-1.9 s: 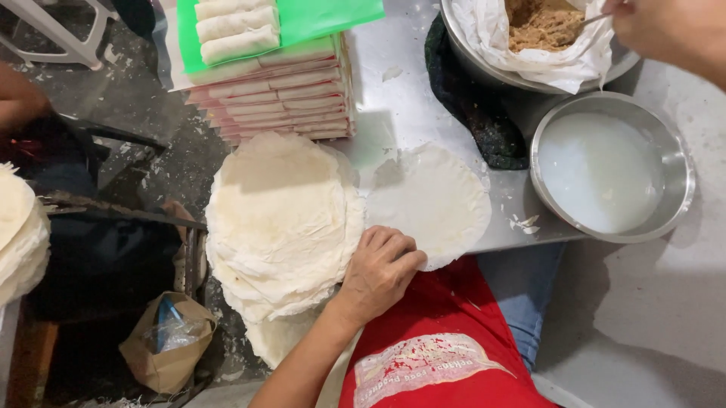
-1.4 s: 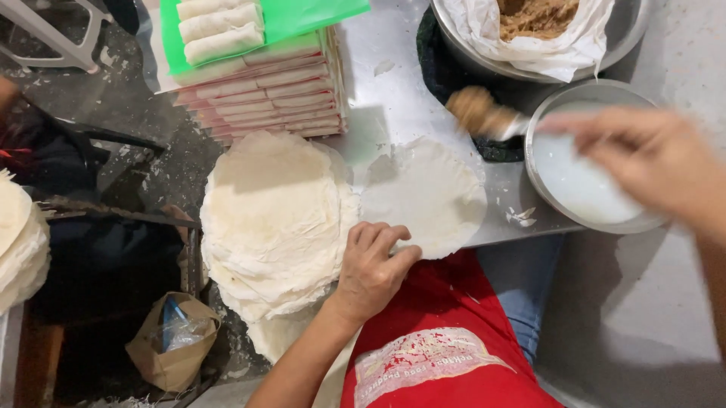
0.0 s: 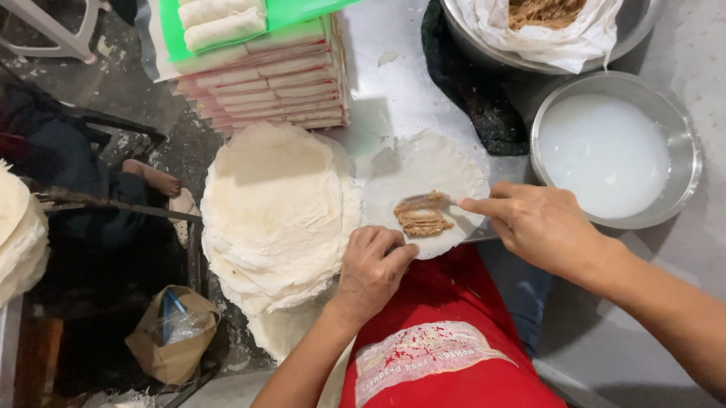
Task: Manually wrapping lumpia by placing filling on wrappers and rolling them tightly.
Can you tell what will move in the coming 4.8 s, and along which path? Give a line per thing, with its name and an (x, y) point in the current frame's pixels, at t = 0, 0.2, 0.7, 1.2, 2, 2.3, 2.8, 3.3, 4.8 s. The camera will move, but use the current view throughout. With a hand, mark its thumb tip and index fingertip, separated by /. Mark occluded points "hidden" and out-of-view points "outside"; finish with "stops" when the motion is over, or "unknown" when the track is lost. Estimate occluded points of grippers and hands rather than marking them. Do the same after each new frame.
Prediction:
metal fork: (442, 202) (476, 131) (533, 71) outside stops
thin round lumpia wrapper: (427, 194) (427, 194) (428, 177) (425, 191) (424, 177) (404, 179) (412, 178) (413, 176) (415, 146)
left hand: (409, 242)/(411, 248) (415, 242)/(409, 251) (399, 175)/(405, 164) (418, 228)/(423, 222) (417, 205)/(442, 195) (387, 214)/(392, 210) (404, 211)/(410, 210) (405, 197)/(400, 203) (390, 158)/(393, 159)
right hand: (496, 212)/(462, 198) (549, 162)/(504, 139) (540, 45)/(523, 49) (431, 225)/(439, 229) (471, 197)/(459, 189) (430, 197)/(413, 191) (425, 206)/(414, 204) (420, 205)/(423, 201) (432, 153)/(422, 143)

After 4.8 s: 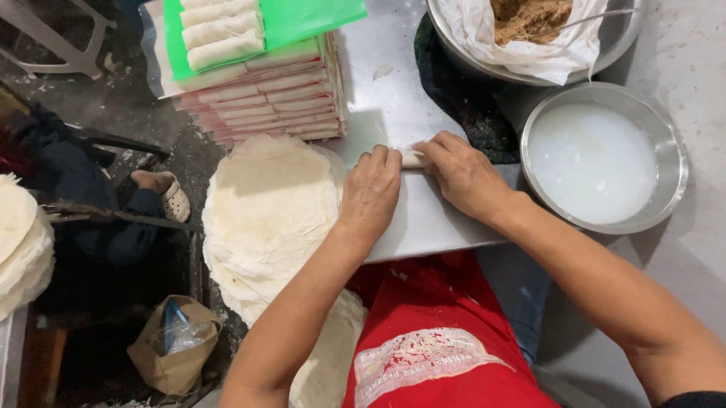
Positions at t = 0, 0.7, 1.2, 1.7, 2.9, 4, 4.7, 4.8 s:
thin round lumpia wrapper: (412, 160) (402, 141) hidden hidden hidden hidden hidden hidden
small bunch of lumpia wrappers: hidden hidden hidden hidden (285, 200) (362, 198) (346, 181) (312, 188)
thin round lumpia wrapper: hidden hidden hidden hidden hidden hidden (421, 152) (431, 130)
left hand: (388, 171)/(391, 172) (389, 126)/(389, 112) (258, 74)/(289, 41) (207, 104)/(178, 61) (234, 250)/(256, 198) (325, 222)/(308, 190) (270, 164)/(270, 148) (251, 169)/(249, 154)
right hand: (429, 166)/(419, 157) (420, 154)/(413, 130) unknown

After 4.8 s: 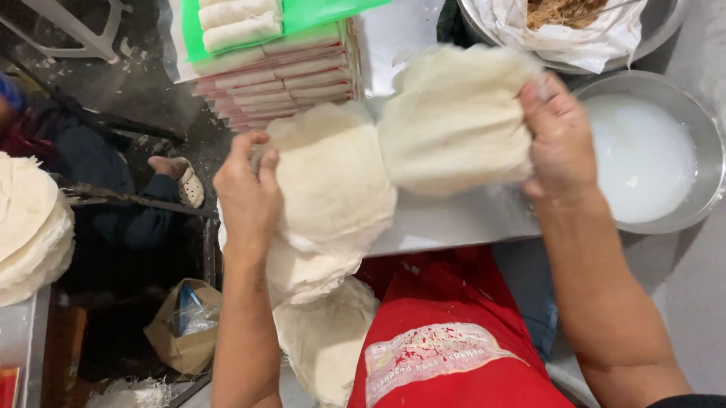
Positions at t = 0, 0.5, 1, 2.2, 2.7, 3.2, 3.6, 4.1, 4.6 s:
small bunch of lumpia wrappers: (331, 179) (289, 184) (289, 184) (289, 184) hidden hidden hidden hidden hidden
thin round lumpia wrapper: (456, 120) (414, 185) (409, 179) (430, 195) (470, 178) (465, 152) (442, 174) (427, 195) (427, 195)
left hand: (268, 157)/(266, 142) (377, 203)/(372, 190) (385, 208)/(382, 193) (341, 177)/(350, 191) (266, 181)/(267, 207) (256, 191)/(210, 159) (452, 244)/(438, 219) (414, 238)/(427, 253) (433, 247)/(437, 250)
right hand: (524, 82)/(513, 83) (411, 206)/(405, 198) (417, 206)/(430, 193) (463, 157)/(454, 157) (537, 133)/(518, 130) (470, 137)/(456, 117) (483, 199)/(488, 160) (549, 191)/(567, 163) (414, 199)/(437, 152)

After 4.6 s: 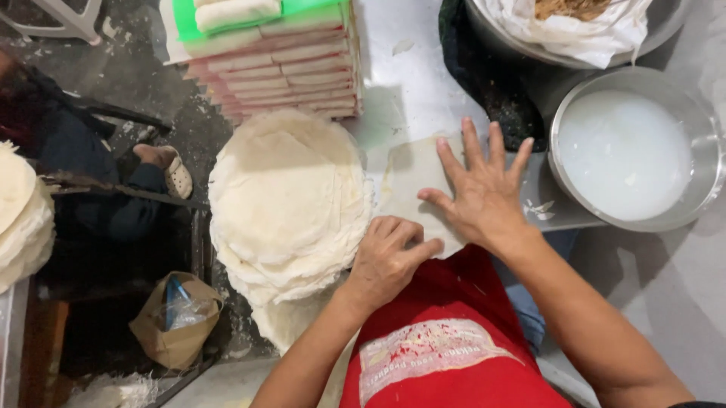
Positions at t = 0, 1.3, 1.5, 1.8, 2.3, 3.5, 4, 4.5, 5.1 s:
metal fork: hidden hidden hidden outside (491, 226) (490, 213) (470, 212) (537, 139) (638, 29)
thin round lumpia wrapper: (420, 187) (420, 187) (420, 187) (420, 187) (461, 185) (444, 197) (444, 197) (447, 189) (441, 177)
portion of brown filling: hidden hidden hidden hidden (457, 220) (443, 220) (441, 221) (455, 220) hidden
left hand: (434, 245)/(437, 247) (430, 235)/(433, 246) (430, 237)/(433, 248) (428, 240)/(433, 249) (434, 213)/(433, 222) (423, 245)/(427, 254) (428, 250)/(426, 258) (433, 213)/(426, 215) (415, 188)/(415, 183)

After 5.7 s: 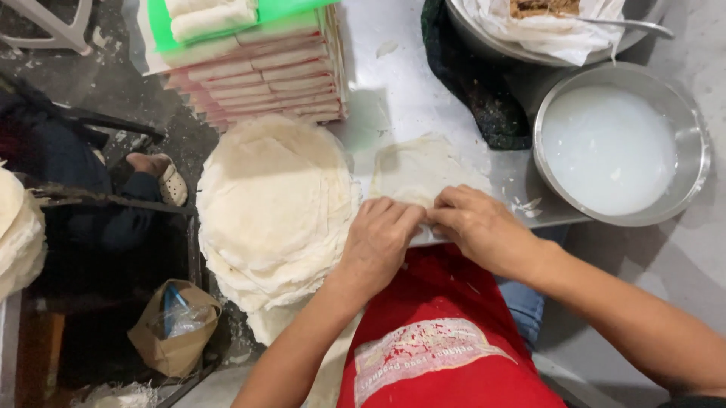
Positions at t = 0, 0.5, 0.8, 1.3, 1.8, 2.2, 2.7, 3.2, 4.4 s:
thin round lumpia wrapper: (427, 186) (418, 176) (431, 181) (405, 180) (414, 176) (412, 172) (414, 169) (413, 166) (413, 134)
left hand: (418, 224)/(418, 222) (423, 207)/(425, 206) (421, 205)/(449, 195) (374, 212)/(383, 209) (412, 208)/(415, 208) (405, 191)/(405, 200) (400, 183)/(400, 186) (397, 179)/(394, 179) (409, 139)/(395, 117)
right hand: (436, 227)/(431, 222) (442, 193)/(443, 190) (477, 210)/(479, 192) (423, 200)/(415, 197) (426, 209)/(421, 201) (426, 201)/(429, 193) (426, 188)/(423, 183) (428, 175)/(431, 172) (420, 144)/(418, 124)

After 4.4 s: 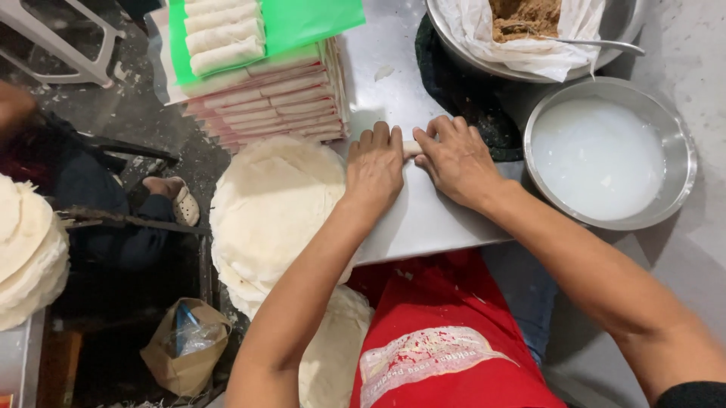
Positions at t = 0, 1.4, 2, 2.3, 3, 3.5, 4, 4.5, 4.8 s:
thin round lumpia wrapper: hidden (279, 212) (270, 206) (326, 180) (384, 181) (387, 211) (394, 202) (407, 185) (455, 154)
thin round lumpia wrapper: hidden hidden hidden hidden hidden hidden hidden (338, 209) (310, 219)
left hand: (407, 152)/(393, 133) (238, 111)/(215, 75) (248, 248)/(268, 239) (322, 197)/(329, 176) (365, 208)/(366, 195) (372, 198)/(363, 185) (344, 204)/(354, 199) (317, 180)/(328, 180) (262, 185)/(260, 206)
right hand: (417, 157)/(414, 139) (306, 93)/(302, 101) (292, 224)/(284, 225) (340, 201)/(332, 210) (374, 220)/(376, 189) (404, 197)/(396, 188) (416, 158)/(413, 165) (450, 149)/(444, 151) (505, 130)/(503, 138)

